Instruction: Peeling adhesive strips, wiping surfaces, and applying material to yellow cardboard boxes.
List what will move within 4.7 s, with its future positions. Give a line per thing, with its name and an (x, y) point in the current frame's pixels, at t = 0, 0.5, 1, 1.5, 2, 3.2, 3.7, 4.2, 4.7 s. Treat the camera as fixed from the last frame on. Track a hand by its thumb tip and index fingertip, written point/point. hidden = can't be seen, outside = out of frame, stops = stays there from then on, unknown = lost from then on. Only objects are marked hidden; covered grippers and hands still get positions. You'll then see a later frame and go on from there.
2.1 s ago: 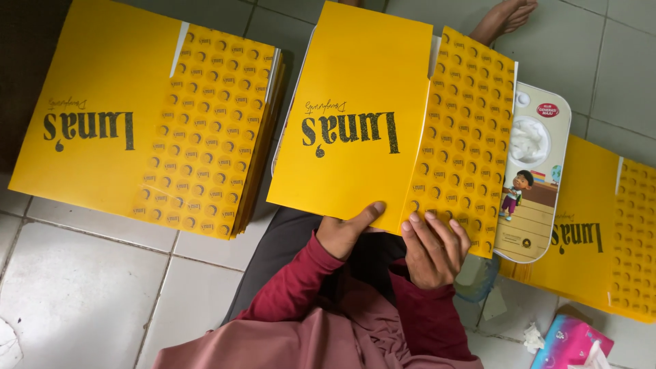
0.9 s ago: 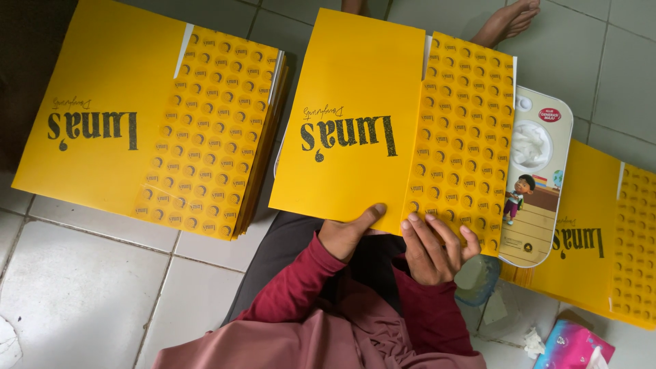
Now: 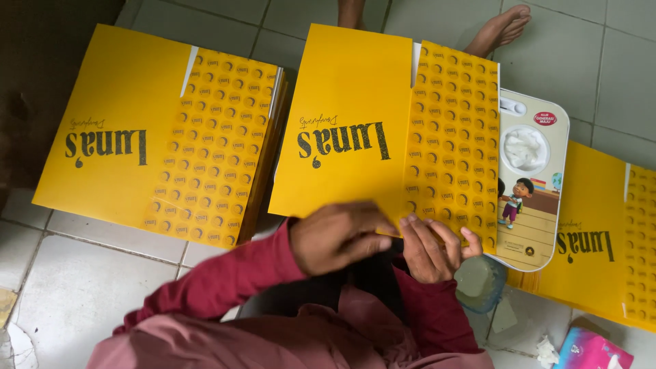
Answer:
crumpled white tissue: (524, 150) (524, 150) (524, 150) (524, 150) (524, 150) (524, 150) (537, 149) (404, 216) (408, 188)
left hand: (393, 244)/(398, 236) (411, 137)/(416, 116) (409, 142)/(416, 120) (415, 157)/(416, 120) (415, 155)/(417, 121) (410, 185)/(415, 120) (411, 183)/(418, 116) (411, 182)/(415, 119) (413, 160)/(415, 119)
right hand: (411, 223)/(399, 222) (411, 221)/(400, 222) (402, 223)/(395, 223) (401, 229)/(394, 221) (396, 231)/(394, 221) (397, 235)/(396, 227) (532, 146)/(542, 148) (405, 236)/(394, 222) (408, 206)/(401, 194)

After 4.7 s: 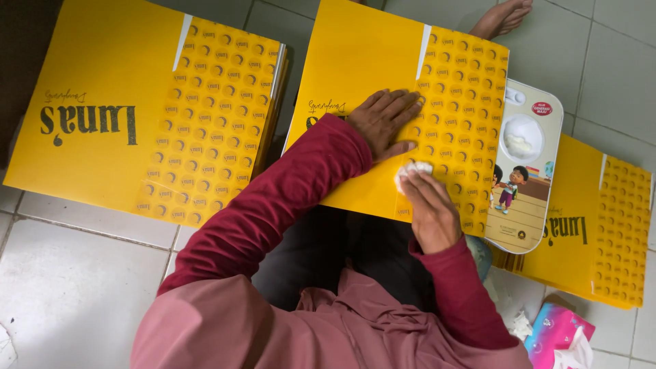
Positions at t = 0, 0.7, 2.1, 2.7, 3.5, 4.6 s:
flat yellow Luna's box: (400, 115) (394, 106) (388, 89) stops
crumpled white tissue: (413, 175) (417, 164) (409, 114) (407, 124) (410, 89) (410, 75)
left hand: (415, 147)/(418, 105) (412, 136)/(416, 97) (399, 101)/(408, 72) (386, 89)/(403, 71) (378, 94)/(404, 70) (377, 95)/(408, 65)
right hand: (410, 193)/(403, 181) (424, 175)/(409, 165) (416, 133)/(398, 119) (410, 142)/(399, 132) (411, 105)/(402, 99) (409, 91)/(397, 80)

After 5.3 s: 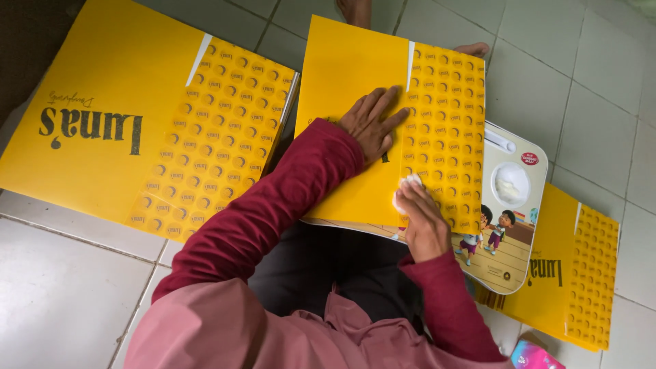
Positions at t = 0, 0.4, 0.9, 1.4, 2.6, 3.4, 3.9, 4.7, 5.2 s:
crumpled white tissue: (408, 192) (408, 147) (412, 170) (404, 221) (408, 196) (408, 223) (410, 166) (408, 202) (408, 223)
right hand: (410, 208)/(398, 195) (407, 162)/(399, 150) (412, 187)/(403, 174) (404, 240)/(394, 225) (409, 215)/(398, 197) (408, 242)/(399, 225) (410, 183)/(402, 167) (410, 220)/(398, 202) (406, 241)/(397, 222)

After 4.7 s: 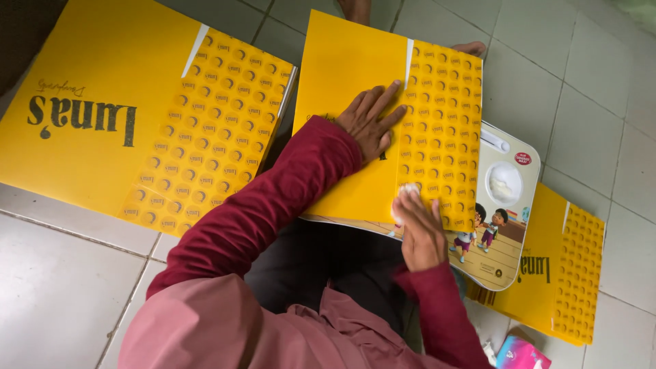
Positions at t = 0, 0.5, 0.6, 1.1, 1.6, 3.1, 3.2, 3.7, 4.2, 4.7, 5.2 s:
crumpled white tissue: (406, 200) (405, 220) (404, 221) (407, 145) (402, 195) (411, 108) (411, 83) (406, 217) (404, 204) (404, 170) (405, 83)
left hand: (390, 131)/(403, 108) (388, 133)/(403, 109) (389, 133)/(404, 109) (388, 132)/(402, 97) (389, 132)/(402, 106) (387, 133)/(405, 97) (386, 133)/(403, 91) (388, 132)/(402, 105) (388, 133)/(401, 106) (391, 131)/(404, 105) (386, 134)/(399, 92)
right hand: (407, 218)/(396, 200) (403, 238)/(394, 220) (404, 237)/(394, 220) (407, 160)/(397, 146) (400, 214)/(392, 194) (408, 131)/(393, 105) (406, 105)/(396, 79) (408, 232)/(406, 210) (404, 218)/(399, 206) (407, 179)/(401, 173) (407, 95)/(402, 84)

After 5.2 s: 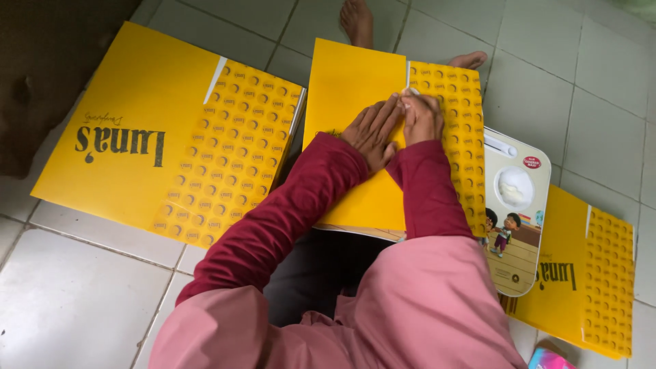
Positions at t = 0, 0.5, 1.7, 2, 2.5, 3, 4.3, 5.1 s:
crumpled white tissue: (408, 96) (414, 205) (415, 90) (414, 171) (413, 157) (414, 183) (415, 171) (423, 89)
left hand: (392, 144)/(401, 105) (393, 143)/(404, 119) (391, 142)/(405, 103) (393, 144)/(404, 116) (392, 145)/(406, 119) (393, 144)/(406, 117) (393, 145)/(409, 121) (389, 145)/(409, 107)
right hand: (410, 108)/(405, 98) (414, 224)/(406, 209) (410, 116)/(401, 99) (418, 200)/(404, 173) (416, 179)/(405, 159) (420, 205)/(408, 185) (418, 193)/(407, 172) (415, 120)/(407, 92)

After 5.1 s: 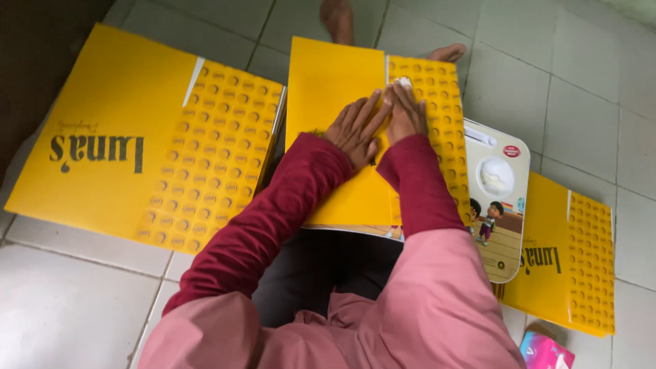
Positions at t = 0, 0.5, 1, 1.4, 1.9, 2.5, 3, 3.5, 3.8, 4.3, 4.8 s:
flat yellow Luna's box: (376, 134) (373, 131) (374, 136) (300, 189) (189, 89) (185, 140) (168, 134) stops
crumpled white tissue: (403, 85) (510, 179) (501, 175) stops
flat yellow Luna's box: (563, 254) (563, 254) (563, 254) (563, 254) (563, 254) (563, 254) (563, 254) (577, 296) (589, 319) (506, 207) (404, 177)
left hand: (372, 142)/(389, 104) (372, 140)/(394, 100) (310, 187)/(272, 152) (203, 261)/(191, 231) (23, 134)/outside (83, 159)/(62, 154) (393, 187)/(403, 159) (505, 302)/(489, 273) (524, 318)/(532, 297) (365, 236)/(358, 204) (356, 288)/(362, 277)
right hand: (397, 116)/(388, 88) (507, 172)/(514, 169) (517, 197)/(526, 179) (406, 275)/(401, 275) (243, 225)/(268, 193) (242, 228)/(264, 194) (477, 309)/(485, 293) (544, 340)/(556, 328) outside (516, 333)/(547, 314) (409, 287)/(435, 262)

